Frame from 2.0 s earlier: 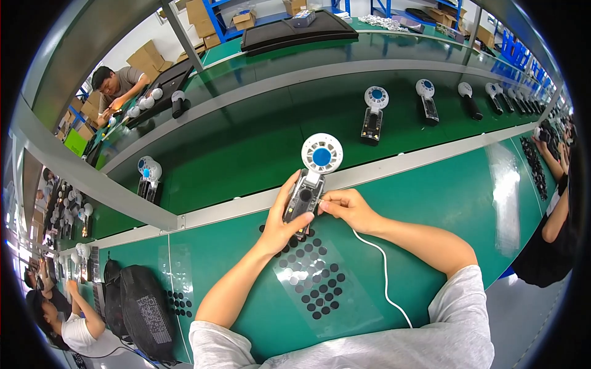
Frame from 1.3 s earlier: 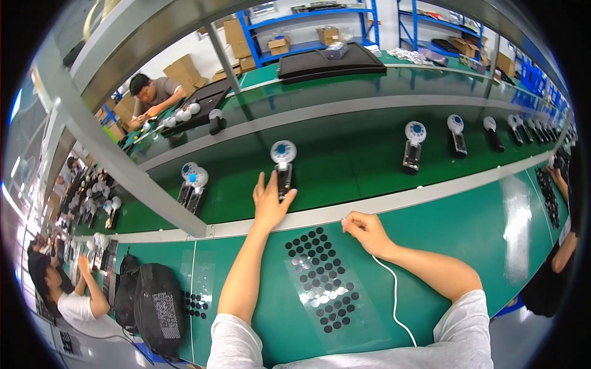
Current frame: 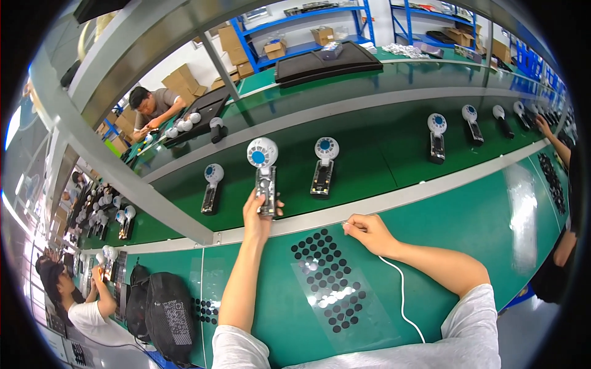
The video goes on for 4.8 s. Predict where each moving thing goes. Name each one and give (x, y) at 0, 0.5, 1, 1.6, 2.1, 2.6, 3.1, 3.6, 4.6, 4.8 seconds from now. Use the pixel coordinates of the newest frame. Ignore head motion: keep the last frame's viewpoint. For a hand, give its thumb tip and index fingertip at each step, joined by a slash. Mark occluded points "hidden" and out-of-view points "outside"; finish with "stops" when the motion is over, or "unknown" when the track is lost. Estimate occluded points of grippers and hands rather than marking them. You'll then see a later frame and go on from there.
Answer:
handheld fan with white head and dark handle: (264, 175) (357, 191) (365, 194) (360, 191) (370, 148) stops
handheld fan with white head and dark handle: (211, 187) (211, 187) (211, 187) (211, 187) (211, 187) (278, 171) (357, 180) (361, 188) (291, 162) (292, 166)
left hand: (265, 197)/(267, 186) (332, 222)/(329, 197) (340, 237)/(334, 196) (333, 229)/(327, 192) (280, 179)/(268, 168) (270, 186)/(266, 182) (323, 221)/(315, 196) (336, 240)/(323, 202) (275, 195)/(263, 176) (277, 191)/(266, 175)

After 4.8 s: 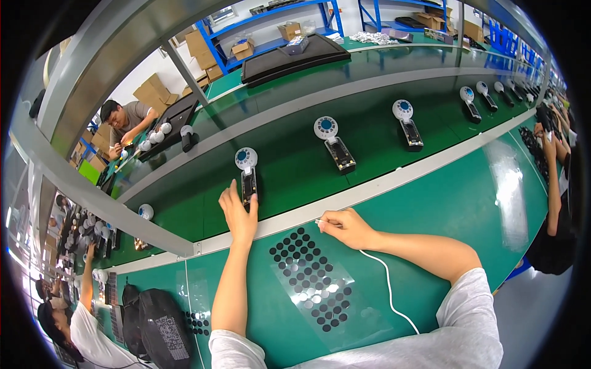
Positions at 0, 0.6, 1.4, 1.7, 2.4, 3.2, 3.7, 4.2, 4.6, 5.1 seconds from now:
handheld fan with white head and dark handle: hidden (148, 223) (148, 223) (148, 223) (148, 223) (148, 223) (192, 213) (221, 199) (313, 203) (332, 205)
left hand: (251, 197)/(238, 183) (274, 219)/(269, 225) unknown
right hand: (324, 226)/(326, 231) (320, 233)/(325, 235) (323, 242)/(326, 240) (323, 241)/(324, 239) (324, 241)/(323, 240) (326, 243)/(327, 242) (326, 243)/(327, 241) (329, 235)/(329, 235) (332, 221)/(329, 228) (333, 223)/(329, 230)

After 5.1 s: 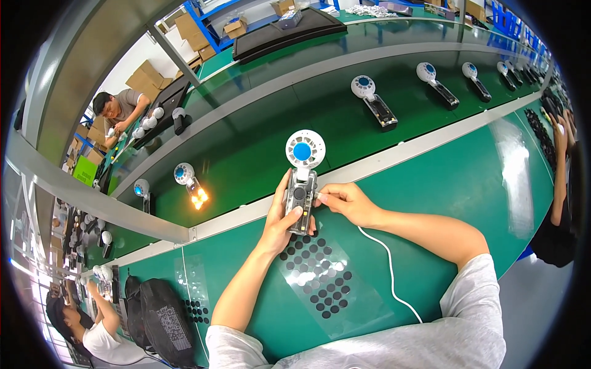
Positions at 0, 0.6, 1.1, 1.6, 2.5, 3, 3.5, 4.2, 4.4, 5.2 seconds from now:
handheld fan with white head and dark handle: (302, 180) (324, 153) (371, 115) stops
handheld fan with white head and glowing handle: (190, 184) (190, 184) (190, 184) (250, 154) (284, 178) (305, 180) (305, 176) (283, 127) stops
handheld fan with white head and dark handle: (143, 196) (143, 196) (143, 196) (143, 196) (143, 196) (143, 196) (143, 196) (143, 196) (200, 165) (283, 182)
white charging cable: (390, 262) (390, 264) (389, 264) (388, 265) (387, 265) (387, 263) (380, 262) (375, 262) stops
left hand: (305, 213)/(290, 173) (305, 194)/(292, 158) (237, 160)/(218, 152) (252, 172)/(237, 159) (296, 207)/(284, 174) (312, 220)/(294, 176) (302, 208)/(286, 168) (245, 159)/(228, 148) (211, 178)/(200, 182) (288, 200)/(284, 178)

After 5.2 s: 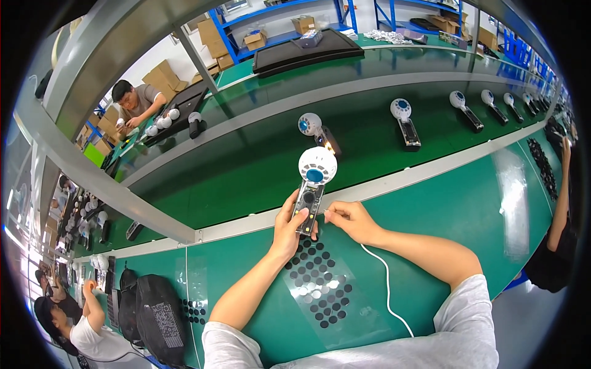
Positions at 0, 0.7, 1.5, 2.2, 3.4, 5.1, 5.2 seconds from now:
handheld fan with white head and glowing handle: (319, 134) (319, 134) (319, 134) (332, 136) (458, 124) stops
handheld fan with white head and dark handle: (312, 189) (321, 195) (232, 176) (352, 152) stops
handheld fan with white head and dark handle: (136, 228) (136, 228) (136, 228) (136, 228) (136, 228) (195, 210) (194, 211)
white charging cable: (388, 277) (387, 275) (383, 265) (383, 265) (380, 258) (391, 264) (390, 265)
left hand: (306, 211)/(303, 189) (320, 225)/(309, 188) (257, 191)/(237, 176) (259, 185)/(244, 174) (225, 198)/(207, 189) (224, 211)/(211, 199) (224, 210)/(211, 197)
right hand: (329, 215)/(331, 223) (333, 212)/(330, 220) (332, 203)/(332, 184) (343, 172)/(345, 159) (339, 201)/(334, 200) (336, 222)/(332, 218) (336, 222)/(332, 218)

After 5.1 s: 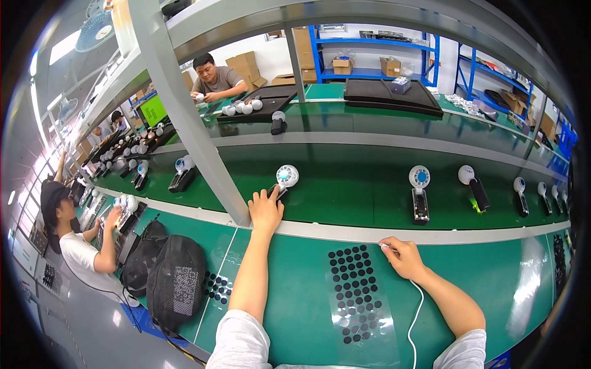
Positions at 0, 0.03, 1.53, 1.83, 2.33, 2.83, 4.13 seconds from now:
handheld fan with white head and dark handle: (282, 185) (283, 185) (432, 216) (432, 218) (424, 220) (372, 187) (421, 190)
handheld fan with white head and dark handle: hidden hidden (296, 167) (296, 167) (296, 167) (296, 167) (248, 172)
white charging cable: (422, 300) (422, 301) (423, 311) (423, 311) (422, 312) (425, 311) (415, 306)
left hand: (278, 205)/(271, 188) (279, 204)/(272, 187) (377, 246)/(377, 213) (378, 257)/(385, 214) (377, 257)/(385, 212) (344, 210)/(334, 184) (265, 197)/(245, 182)

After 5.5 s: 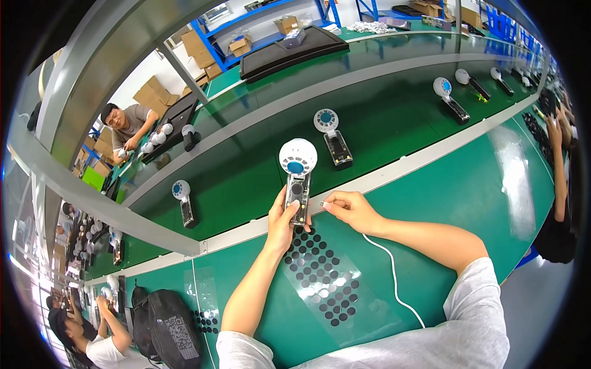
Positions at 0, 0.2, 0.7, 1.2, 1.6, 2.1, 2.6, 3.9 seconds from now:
handheld fan with white head and dark handle: (297, 181) (312, 181) (317, 181) (332, 179) (341, 166) (315, 146) stops
handheld fan with white head and dark handle: (184, 203) (184, 203) (184, 203) (184, 203) (184, 203) (184, 203) (245, 174) (313, 187)
left hand: (298, 204)/(297, 186) (304, 207)/(301, 186) (306, 209)/(303, 181) (322, 222)/(308, 178) (317, 205)/(303, 165) (281, 181)/(262, 165) (245, 192)/(233, 189) (315, 219)/(303, 183)
right hand: (329, 207)/(327, 210) (329, 204)/(326, 207) (331, 205)/(327, 209) (332, 204)/(330, 209) (336, 196)/(336, 202) (335, 205)/(338, 211) (333, 207)/(334, 212) (333, 207)/(329, 211)

